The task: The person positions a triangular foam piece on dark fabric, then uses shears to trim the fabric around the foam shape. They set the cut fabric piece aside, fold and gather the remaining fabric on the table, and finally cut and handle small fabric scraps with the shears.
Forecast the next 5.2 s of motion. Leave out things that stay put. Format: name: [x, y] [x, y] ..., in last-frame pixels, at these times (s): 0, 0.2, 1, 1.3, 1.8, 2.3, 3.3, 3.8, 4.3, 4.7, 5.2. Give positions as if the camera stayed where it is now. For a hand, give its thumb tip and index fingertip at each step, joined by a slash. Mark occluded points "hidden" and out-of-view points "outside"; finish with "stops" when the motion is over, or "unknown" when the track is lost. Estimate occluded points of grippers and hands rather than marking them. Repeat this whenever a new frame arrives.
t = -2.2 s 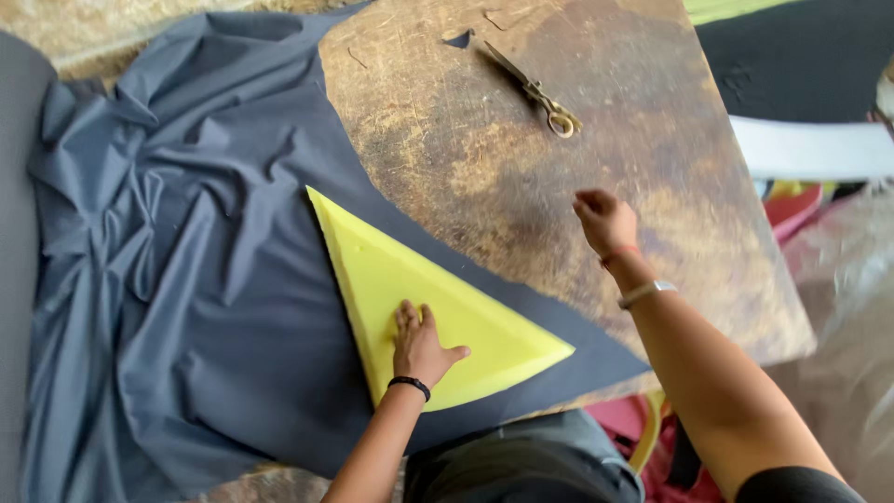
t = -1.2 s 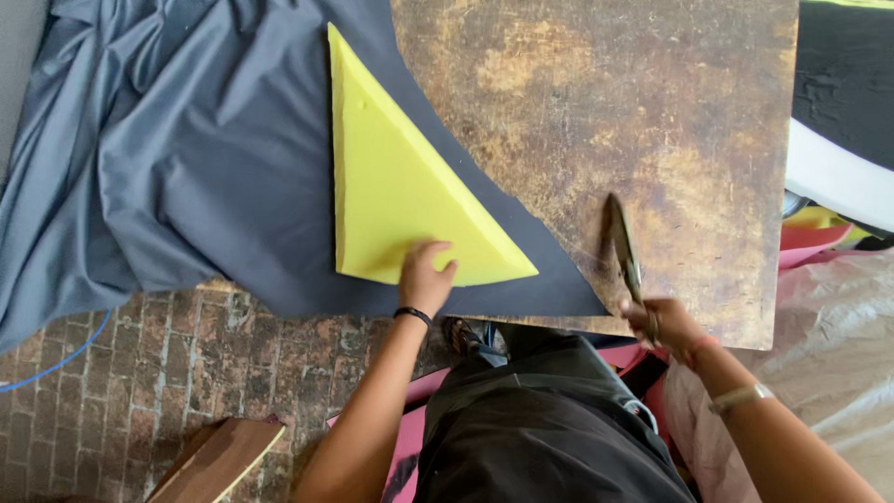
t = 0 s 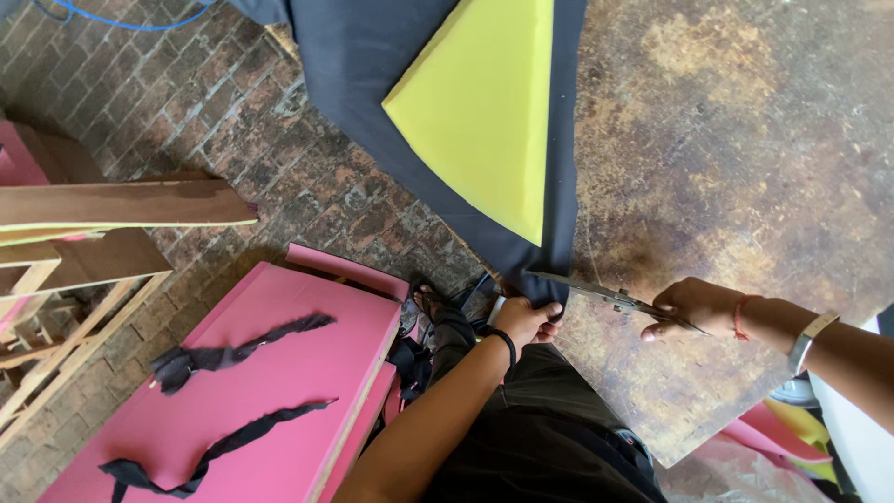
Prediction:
large metal shears: [622, 299] [582, 294] [530, 274] [488, 262] [428, 219] [396, 163] [373, 132] [356, 50] [392, 23] outside outside
large dark gray fabric sheet: [370, 63] [350, 64] outside outside outside outside outside outside outside outside outside
narrow dark fabric scrap: hidden hidden [497, 302] [441, 306] hidden hidden hidden hidden hidden hidden hidden
left hand: [559, 306]/[559, 315] [559, 307]/[557, 314] [506, 342]/[488, 339] [427, 338]/[416, 322] [362, 139]/[372, 146] [367, 125]/[367, 135] [385, 139]/[378, 144] [332, 61]/[336, 60] [333, 25]/[335, 27] [314, 19]/[325, 22] outside
right hand: [643, 339]/[662, 333] [608, 333]/[614, 317] [545, 312]/[566, 300] [516, 307]/[545, 313] [447, 262]/[460, 274] [408, 224]/[426, 240] [373, 189]/[385, 216] [350, 105]/[349, 134] [374, 74]/[372, 101] [405, 35]/[402, 69] outside/[423, 38]

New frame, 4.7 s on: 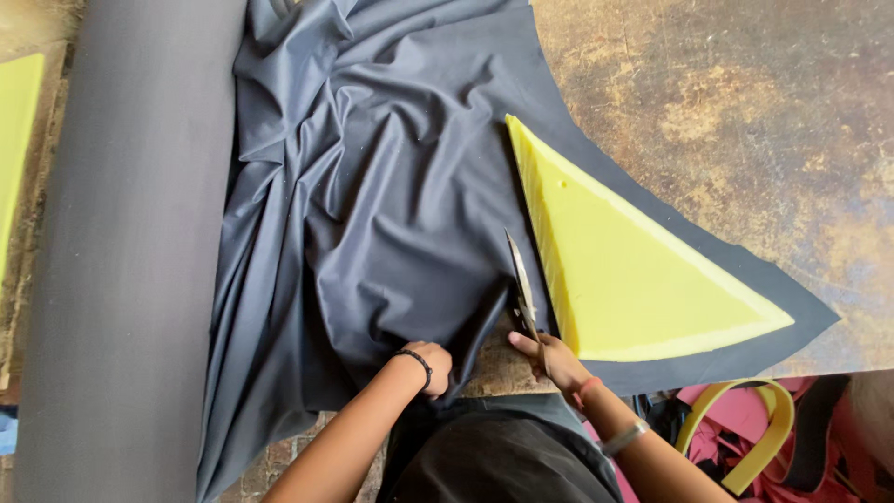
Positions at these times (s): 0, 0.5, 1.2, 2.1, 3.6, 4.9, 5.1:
large metal shears: [527, 300] [519, 268] [506, 220] [493, 152] [600, 134] [533, 99] [520, 98]
large dark gray fabric sheet: [384, 224] [371, 171] [357, 110] [364, 79] [395, 40] [375, 29] [366, 34]
left hand: [432, 390]/[433, 380] [360, 338]/[359, 339] [462, 229]/[452, 154] [455, 235]/[447, 152] [544, 100]/[569, 87] [532, 58]/[539, 48] [522, 39]/[526, 28]
right hand: [513, 338]/[526, 356] [499, 299]/[509, 318] [484, 251]/[493, 269] [474, 180]/[482, 207] [620, 162]/[637, 151] [542, 131]/[574, 124] [528, 132]/[561, 123]

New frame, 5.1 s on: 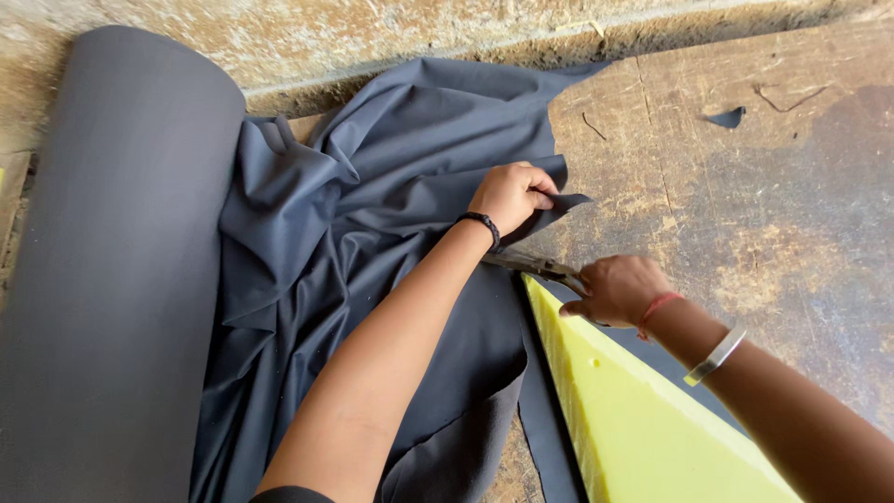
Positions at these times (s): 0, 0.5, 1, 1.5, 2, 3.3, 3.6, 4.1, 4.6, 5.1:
large metal shears: [545, 268] [553, 370] [486, 329] [463, 276] [451, 259] outside outside outside outside outside
yellow triangular foam piece: [645, 426] [645, 426] [645, 426] [645, 426] [645, 426] [645, 426] [645, 426] [645, 426] [645, 426] [624, 420]
large dark gray fabric sheet: [370, 258] [354, 282] [339, 298] [340, 284] [338, 292] [341, 386] stops
triangular dark gray fabric piece: hidden [651, 339] [651, 339] [651, 339] [651, 339] [651, 339] [651, 339] [651, 339] [651, 339] [634, 418]
small dark fabric corner scrap: hidden hidden hidden hidden [424, 236] outside outside outside outside hidden
left hand: [546, 202]/[550, 189] [415, 217]/[417, 207] [405, 220]/[407, 217] [406, 220]/[405, 217] [418, 239]/[422, 230] outside outside outside outside outside
right hand: [557, 315]/[594, 298] [551, 413]/[559, 435] [482, 371]/[497, 388] [459, 320]/[473, 327] [448, 306]/[464, 316] outside outside outside outside outside/[797, 485]

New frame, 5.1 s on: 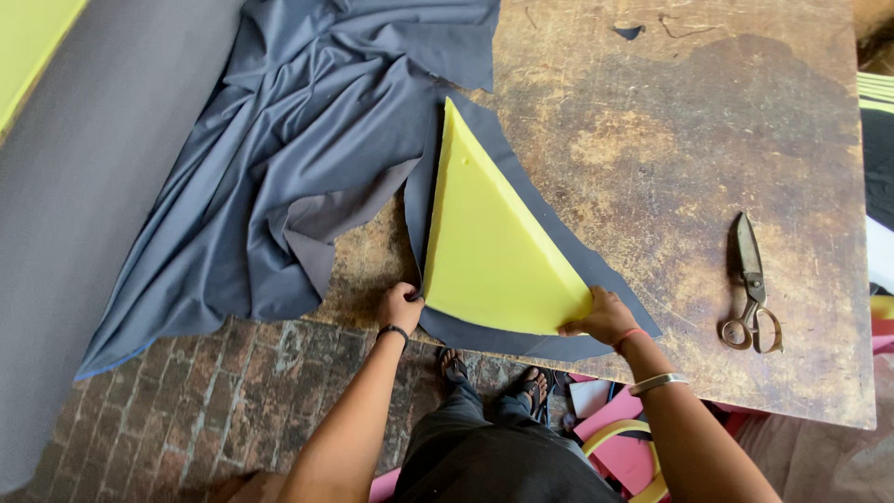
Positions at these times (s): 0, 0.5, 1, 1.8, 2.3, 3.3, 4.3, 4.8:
yellow triangular foam piece: [492, 251] [620, 268] [563, 263] [577, 327] [577, 327] [577, 327] hidden hidden
triangular dark gray fabric piece: [503, 258] [474, 228] [508, 174] [580, 26] [556, 172] [560, 245] [538, 263] [555, 266]
left hand: [424, 298]/[413, 292] [411, 205]/[412, 179] [508, 33]/[498, 19] outside [462, 177]/[464, 168] [464, 266]/[467, 259] [461, 293]/[463, 287] [534, 300]/[524, 261]
right hand: [561, 334]/[584, 295] [694, 379]/[709, 355] [606, 328]/[626, 309] [745, 11]/[748, 3] [683, 213]/[686, 195] [772, 337]/[765, 327] [694, 388]/[683, 380] [616, 321]/[617, 295]

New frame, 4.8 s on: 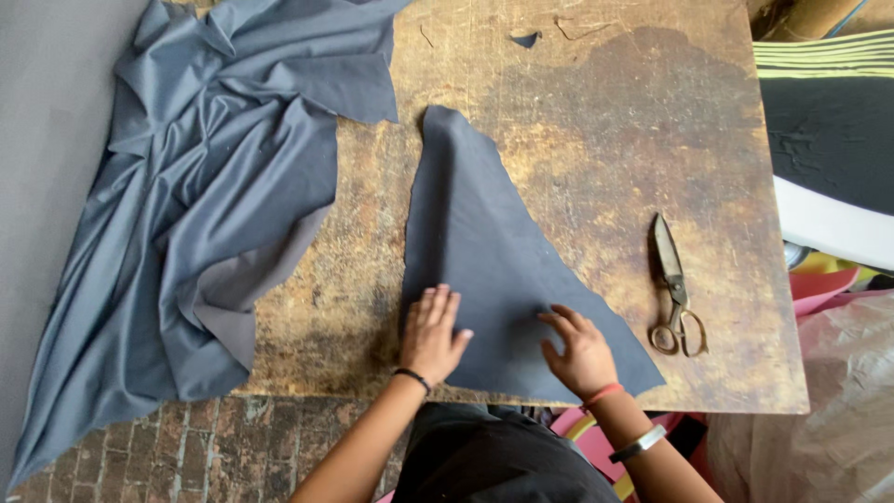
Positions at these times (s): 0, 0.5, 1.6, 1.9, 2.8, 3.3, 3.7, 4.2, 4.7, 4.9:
triangular dark gray fabric piece: [496, 279] [500, 291] [498, 293] [496, 290] [504, 290] [498, 293] [478, 278] [337, 364] outside outside
left hand: [467, 331]/[452, 293] [490, 187]/[479, 151] [455, 338]/[443, 306] [446, 360]/[427, 320] [450, 344]/[428, 310] [449, 302]/[446, 310] [412, 299]/[423, 305] [302, 428]/[316, 414] outside outside
right hand: [546, 345]/[543, 318] [509, 355]/[508, 298] [593, 389]/[603, 349] [632, 393]/[627, 371] [582, 390]/[602, 343] [579, 385]/[597, 334] [575, 304]/[579, 324] [422, 299]/[439, 300] [202, 487]/[234, 453] outside

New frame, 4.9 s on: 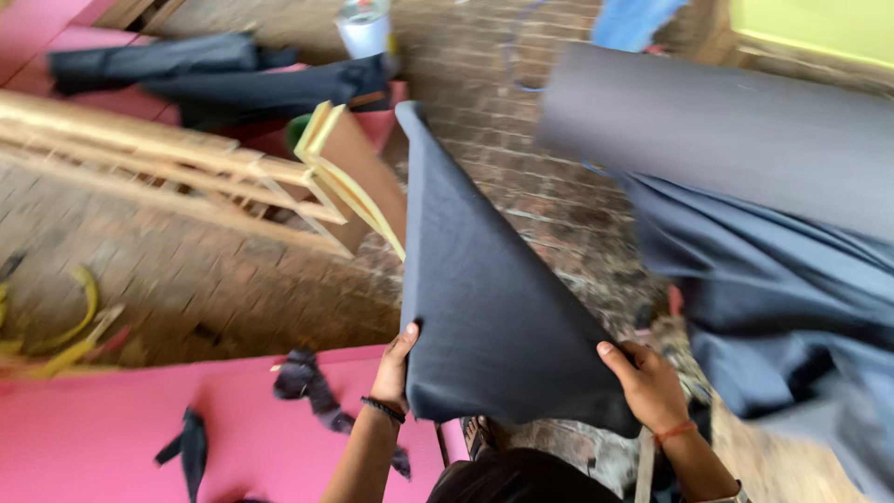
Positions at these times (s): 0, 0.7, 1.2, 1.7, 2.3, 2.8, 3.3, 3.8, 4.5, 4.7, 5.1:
large dark gray fabric sheet: [782, 307] [782, 307] [782, 307] [782, 307] [782, 307] [782, 307] [782, 307] [782, 307] [782, 307] outside outside
triangular dark gray fabric piece: [486, 307] [411, 146] [348, 78] [272, 44] [205, 59] hidden hidden hidden hidden hidden hidden
left hand: [412, 327]/[432, 326] [337, 179]/[363, 185] [297, 124]/[308, 121] [270, 93]/[272, 93] [279, 117]/[278, 124] [368, 184]/[361, 192] [556, 202]/[549, 213] [644, 235]/[642, 251] [780, 396]/[771, 412] [818, 447]/[801, 444] outside
right hand: [605, 349]/[611, 359] [503, 137]/[499, 147] [431, 76]/[429, 82] [305, 48]/[308, 44] [282, 98]/[282, 93] [280, 150]/[279, 154] [458, 209]/[463, 219] [554, 301]/[552, 302] outside outside outside

